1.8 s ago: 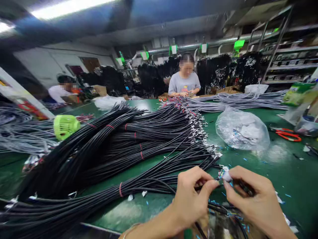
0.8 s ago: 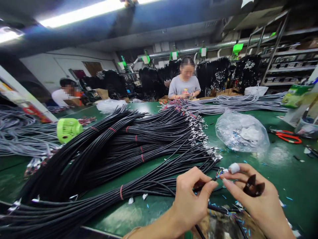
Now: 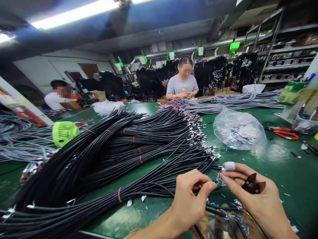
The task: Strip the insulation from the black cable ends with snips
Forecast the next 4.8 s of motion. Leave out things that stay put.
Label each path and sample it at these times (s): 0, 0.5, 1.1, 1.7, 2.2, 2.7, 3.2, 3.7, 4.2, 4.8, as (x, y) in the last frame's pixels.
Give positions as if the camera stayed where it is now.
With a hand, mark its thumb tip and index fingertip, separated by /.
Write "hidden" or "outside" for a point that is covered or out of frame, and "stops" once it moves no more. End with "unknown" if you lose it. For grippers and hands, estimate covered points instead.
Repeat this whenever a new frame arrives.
black thread snips: (253, 185) (248, 188) (246, 180) (250, 193) (276, 189) (255, 177) (249, 182) (234, 180) (234, 184) (241, 185)
black cable: (196, 188) (197, 188) (195, 186) (198, 186) (206, 190) hidden hidden hidden hidden hidden
black cable: hidden hidden hidden hidden hidden (209, 169) (207, 171) (199, 169) (202, 176) (207, 174)
left hand: (212, 182)/(214, 192) (212, 180)/(212, 192) (216, 179)/(207, 187) (214, 182)/(209, 191) (207, 167)/(209, 187) (207, 172)/(209, 172) (219, 173)/(222, 172) (208, 166)/(206, 172) (210, 173)/(211, 180) (209, 171)/(217, 181)
right hand: (224, 178)/(223, 168) (223, 178)/(226, 167) (223, 174)/(223, 160) (224, 181)/(226, 166) (242, 169)/(242, 160) (235, 168)/(232, 164) (231, 173)/(227, 166) (221, 178)/(218, 163) (220, 180)/(214, 171) (223, 179)/(218, 174)

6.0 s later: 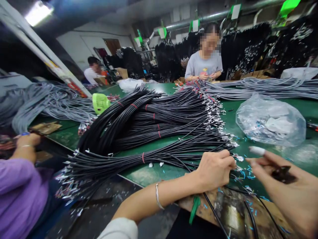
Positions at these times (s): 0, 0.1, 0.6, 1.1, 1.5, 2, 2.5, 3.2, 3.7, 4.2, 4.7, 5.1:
black thread snips: (282, 175) (282, 165) (244, 183) (271, 167) (261, 177) (272, 171) (262, 173) (256, 176) (262, 176) (257, 176) (265, 192) (250, 182)
black cable: (232, 158) (224, 157) (228, 162) (224, 158) (224, 160) (219, 160) (219, 156) (221, 158) (225, 159) (232, 177) (228, 168) (228, 163)
left hand: (230, 165)/(232, 169) (233, 159)/(233, 161) (228, 164)/(231, 168) (230, 156)/(232, 171) (237, 165)/(234, 172) (232, 164)/(235, 169) (230, 157)/(231, 160) (232, 152)/(226, 168) (232, 152)/(218, 169) (242, 165)/(226, 182) (238, 159)/(221, 177) (233, 155)/(228, 172)
right hand: (253, 160)/(255, 152) (256, 154)/(256, 152) (236, 167)/(235, 173) (249, 157)/(245, 155) (242, 165)/(235, 163) (248, 161)/(242, 154) (241, 162)/(235, 159) (240, 164)/(234, 160) (241, 165)/(238, 159) (237, 167)/(238, 174) (241, 172)/(240, 169) (237, 168)/(235, 168)

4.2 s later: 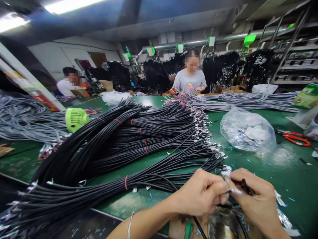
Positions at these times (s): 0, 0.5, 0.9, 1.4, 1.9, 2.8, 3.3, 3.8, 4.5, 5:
black thread snips: (246, 187) (255, 204) (241, 194) (250, 189) (251, 205) (242, 184) (262, 178) (255, 189) (249, 190) (250, 193)
black cable: (224, 193) (219, 182) (219, 176) (224, 190) (226, 210) (222, 197) (215, 178) (219, 180) (212, 178) (212, 179)
left hand: (231, 178)/(219, 199) (227, 172)/(214, 193) (223, 168)/(220, 186) (226, 188)/(228, 200) (229, 205)/(228, 219) (227, 196)/(229, 206) (231, 175)/(231, 181) (240, 188)/(221, 184) (219, 176)/(220, 182) (216, 177)/(221, 182)
right hand: (228, 180)/(229, 187) (232, 184)/(230, 182) (228, 181)/(226, 181) (232, 190)/(236, 209) (234, 219)/outside (227, 197)/(235, 215) (238, 171)/(237, 168) (234, 176)/(232, 183) (230, 182)/(226, 180) (230, 181)/(219, 171)

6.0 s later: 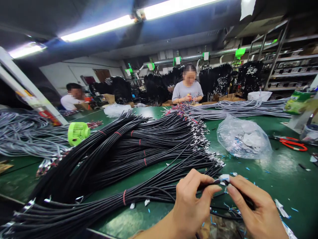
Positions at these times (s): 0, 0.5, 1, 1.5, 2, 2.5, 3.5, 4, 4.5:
black thread snips: (247, 200) (254, 196) (238, 183) (247, 199) (313, 176) (256, 196) (241, 186) (265, 190) (263, 197)
black cable: (208, 185) (205, 184) (210, 185) (209, 188) (209, 192) (218, 186) (215, 194) stops
left hand: (214, 184)/(215, 187) (218, 179)/(216, 194) (221, 188)/(222, 192) (220, 187)/(221, 196) (220, 193)/(217, 200) (213, 186)/(219, 196) (222, 192)/(223, 200) (219, 189)/(221, 197) (220, 193)/(221, 197)
right hand: (228, 189)/(221, 179) (230, 185)/(227, 181) (224, 184)/(225, 193) (227, 188)/(234, 202) (267, 162)/(272, 179) (231, 187)/(230, 193) (228, 189)/(230, 193) (235, 186)/(230, 180) (234, 188)/(229, 180)

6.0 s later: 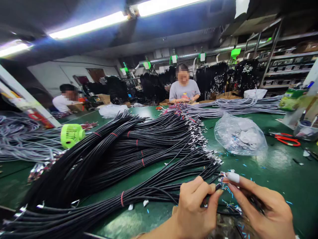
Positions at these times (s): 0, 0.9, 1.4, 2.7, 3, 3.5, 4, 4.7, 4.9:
black thread snips: (254, 201) (252, 192) (254, 205) (244, 196) (245, 197) (244, 197) (250, 194) (240, 181) (245, 195)
black cable: (212, 189) (210, 190) (210, 186) (207, 185) (208, 185) (207, 184) (206, 187) (207, 182) (208, 187)
left hand: (215, 191)/(217, 198) (219, 188)/(219, 197) (220, 189)/(223, 175) (212, 185)/(219, 185) (212, 187)/(222, 186) (212, 181)/(215, 186) (216, 187)/(218, 190) (217, 185)/(219, 188) (218, 186)/(222, 202)
right hand: (231, 190)/(226, 177) (229, 184)/(226, 175) (234, 190)/(230, 175) (225, 190)/(217, 180) (225, 190)/(218, 180) (225, 189)/(218, 179) (225, 187)/(229, 193) (224, 183)/(221, 183) (230, 186)/(229, 190)

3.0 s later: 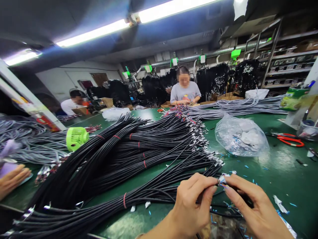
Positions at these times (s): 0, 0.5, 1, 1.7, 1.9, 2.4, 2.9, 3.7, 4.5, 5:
black thread snips: (245, 198) (245, 198) (250, 195) (241, 182) (246, 196) (254, 189) (255, 192) (249, 195) (249, 156) (241, 157)
silver-blue foil scrap: hidden hidden hidden hidden hidden hidden (226, 181) (225, 181) (240, 142) hidden
left hand: (212, 188)/(222, 187) (212, 183)/(216, 187) (217, 188)/(219, 191) (217, 186)/(219, 190) (219, 187)/(222, 203) (217, 184)/(218, 198) (219, 187)/(219, 194) (218, 189)/(220, 191) (214, 186)/(213, 180) (222, 174)/(222, 174)
right hand: (226, 191)/(219, 182) (226, 190)/(218, 180) (225, 188)/(229, 194) (224, 184)/(221, 184) (231, 188)/(229, 191) (230, 184)/(228, 189) (228, 187)/(227, 193) (225, 186)/(226, 197) (236, 154)/(239, 164) (238, 157)/(233, 161)

